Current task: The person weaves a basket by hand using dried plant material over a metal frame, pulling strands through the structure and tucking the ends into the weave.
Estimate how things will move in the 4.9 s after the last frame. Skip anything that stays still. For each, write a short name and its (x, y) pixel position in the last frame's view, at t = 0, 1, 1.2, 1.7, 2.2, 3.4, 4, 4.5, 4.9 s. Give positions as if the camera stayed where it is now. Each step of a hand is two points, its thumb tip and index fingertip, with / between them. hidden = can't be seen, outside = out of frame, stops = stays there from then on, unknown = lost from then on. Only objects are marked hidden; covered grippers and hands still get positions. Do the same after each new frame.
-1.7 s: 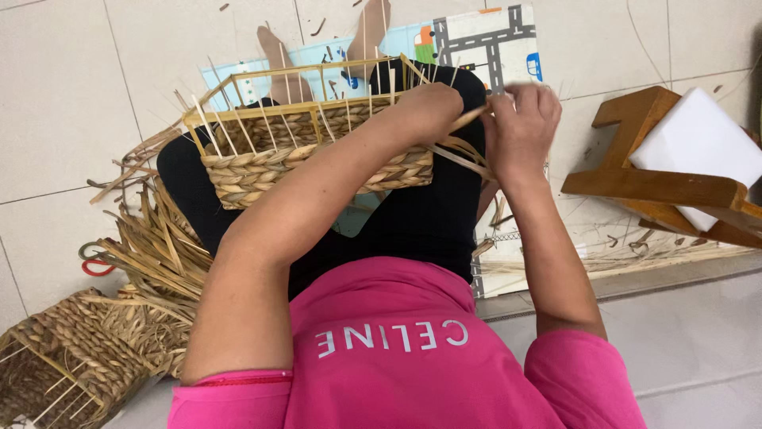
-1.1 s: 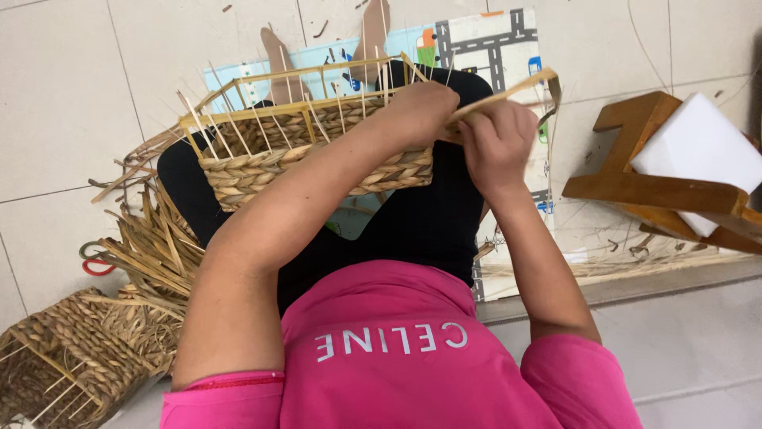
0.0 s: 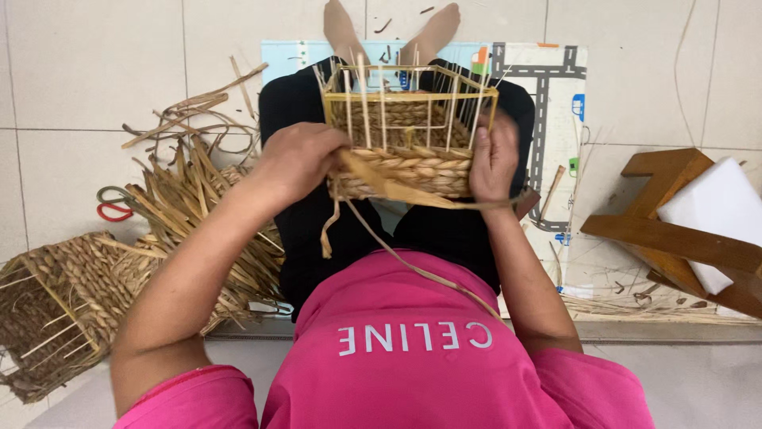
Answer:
left hand: (340, 160)/(342, 148) (370, 152)/(361, 150) (371, 147)/(360, 150) (355, 178)/(364, 169) (377, 166)/(379, 158) (378, 154)/(377, 150) (381, 147)/(377, 146) (392, 147)/(387, 144) (395, 149)/(387, 145)
right hand: (483, 127)/(482, 117) (405, 164)/(410, 137) (409, 171)/(416, 167) (399, 183)/(409, 175) (429, 159)/(418, 146) (397, 140)/(399, 148) (409, 154)/(411, 139) (415, 186)/(426, 175) (401, 173)/(399, 168)

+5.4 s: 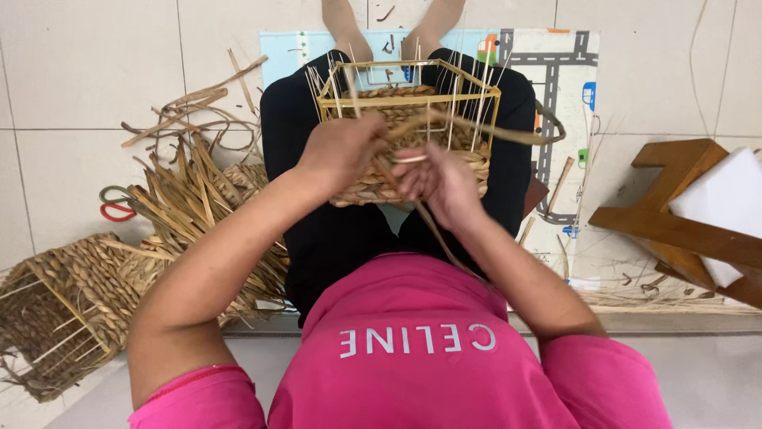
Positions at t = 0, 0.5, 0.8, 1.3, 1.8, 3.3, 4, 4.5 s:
left hand: (383, 145)/(376, 144) (388, 139)/(381, 143) (396, 131)/(385, 129) (400, 151)/(394, 151) (400, 150)/(392, 147) (389, 159)/(386, 143) (396, 151)/(391, 141) (397, 148)/(393, 143)
right hand: (426, 151)/(400, 162) (427, 163)/(434, 157) (403, 183)/(419, 168) (444, 122)/(445, 109) (416, 142)/(421, 135) (409, 149)/(407, 142) (409, 159)/(412, 141) (409, 147)/(410, 137)

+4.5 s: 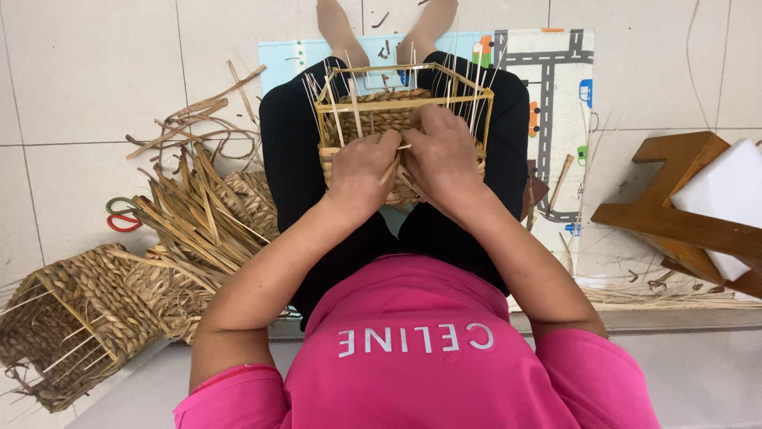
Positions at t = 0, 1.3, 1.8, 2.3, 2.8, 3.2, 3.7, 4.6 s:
partly woven basket on yellow metal frame: (401, 136) (404, 137) (406, 136) (427, 130) stops
long flat dried plant strand: hidden hidden hidden hidden hidden hidden (212, 232) (322, 190)
left hand: (395, 153)/(391, 148) (402, 153)/(397, 147) (399, 148)/(386, 119) (151, 190)/(146, 189) (210, 226)/(210, 231) (218, 223)/(224, 224) (221, 228)/(213, 236) (223, 192)/(220, 185)
right hand: (406, 151)/(407, 142) (434, 144)/(443, 147) (434, 150)/(441, 150) (514, 149)/(528, 147) (646, 124)/(650, 114) (532, 140)/(540, 124) (484, 155)/(488, 153) (448, 194)/(440, 175)

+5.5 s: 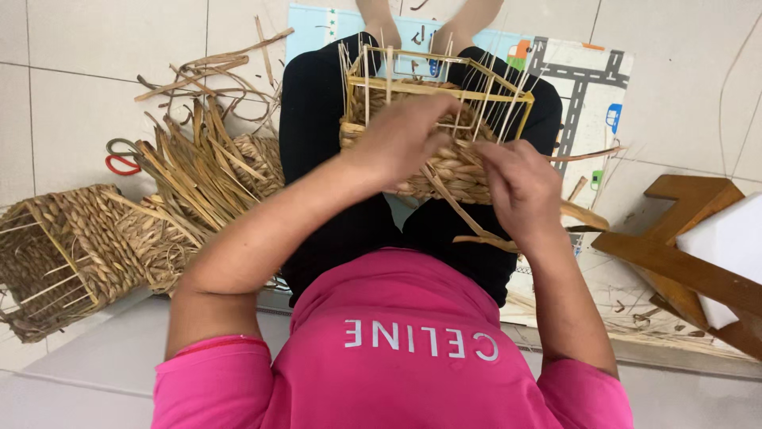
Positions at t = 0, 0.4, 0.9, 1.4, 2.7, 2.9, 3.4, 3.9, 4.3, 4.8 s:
partly woven basket on yellow metal frame: (429, 129) (427, 130) (421, 126) (418, 125) (423, 127) (421, 127) (425, 127) (421, 128) (421, 127) (408, 125)
long flat dried plant strand: (530, 198) (535, 192) (566, 181) (557, 172) (546, 202) (545, 176) (549, 191) (543, 203) (542, 106) (514, 137)
left hand: (451, 141)/(453, 122) (417, 139)/(428, 124) (422, 131)/(428, 119) (402, 137)/(412, 125) (425, 141)/(443, 127) (422, 136)/(441, 124) (424, 135)/(434, 120) (442, 137)/(446, 137) (453, 140)/(444, 141) (435, 139)/(431, 134)
right hand: (490, 157)/(482, 144) (459, 156)/(448, 141) (454, 160)/(431, 136) (444, 135)/(449, 136) (442, 157)/(456, 141) (443, 156)/(449, 143) (455, 151)/(460, 146) (451, 215)/(460, 187) (476, 156)/(473, 147) (451, 168)/(446, 162)

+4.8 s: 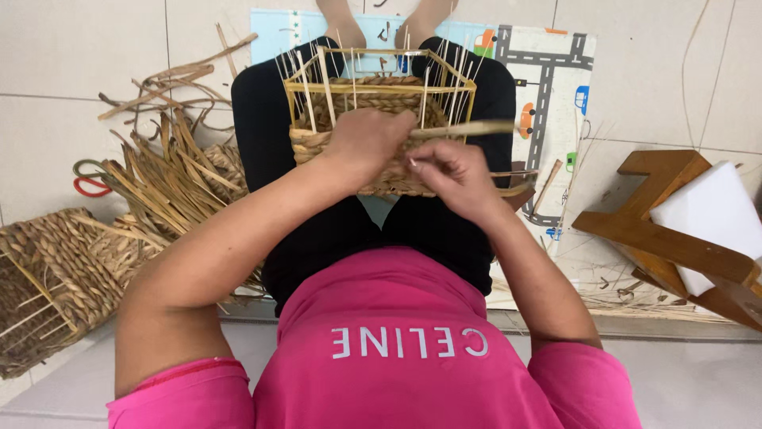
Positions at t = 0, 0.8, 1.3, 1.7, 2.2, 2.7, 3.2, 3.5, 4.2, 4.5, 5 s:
long flat dried plant strand: (476, 129) (487, 155) (497, 110) (503, 83) (495, 139) (469, 152) (483, 104) (495, 136) (475, 148) (480, 119) (501, 97)
left hand: (400, 137)/(396, 133) (411, 141)/(419, 129) (416, 146)/(412, 146) (414, 136)/(413, 135) (421, 135)/(409, 143) (436, 147)/(437, 140) (436, 145)/(430, 141) (441, 136)/(442, 130) (447, 126)/(448, 123) (456, 138)/(449, 136) (452, 126)/(453, 117)
right hand: (416, 165)/(411, 160) (442, 170)/(450, 161) (432, 149)/(430, 140) (436, 153)/(436, 156) (454, 150)/(462, 145) (460, 155)/(473, 153) (457, 144)/(451, 123) (487, 143)/(459, 156) (460, 192)/(474, 170) (491, 116)/(499, 105) (452, 163)/(459, 160)

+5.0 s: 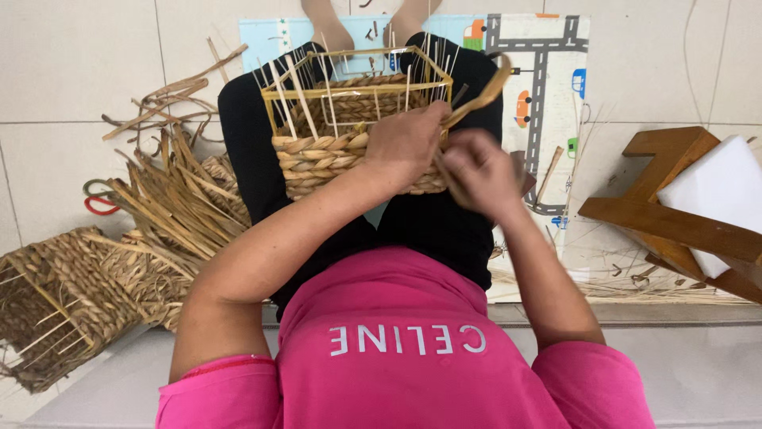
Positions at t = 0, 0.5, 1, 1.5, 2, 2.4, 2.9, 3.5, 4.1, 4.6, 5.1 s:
partly woven basket on yellow metal frame: (358, 125) (356, 133) (358, 131) (361, 134) (361, 133) (359, 131) (358, 133) (359, 148) (430, 123) (410, 119) (417, 120)
long flat dried plant strand: (486, 95) (433, 59) (432, 55) (457, 124) (484, 120) (530, 117) (530, 122) (476, 177) (429, 196) (408, 191) (405, 197)
left hand: (439, 127)/(440, 119) (432, 133)/(431, 136) (432, 137)/(432, 136) (431, 141)/(431, 141) (435, 132)/(433, 138) (440, 120)/(434, 115) (459, 122)/(459, 120) (409, 176)/(405, 175) (324, 140)/(324, 139) (314, 144)/(309, 137) (316, 146)/(315, 141)
right hand: (443, 164)/(450, 160) (457, 96)/(456, 98) (461, 120)/(456, 111) (480, 114)/(469, 90) (531, 72)/(531, 74) (655, 76)/(646, 68) (621, 127)/(562, 148) (548, 76)/(517, 82) (548, 116)/(542, 115) (438, 161)/(443, 149) (361, 139)/(345, 150)

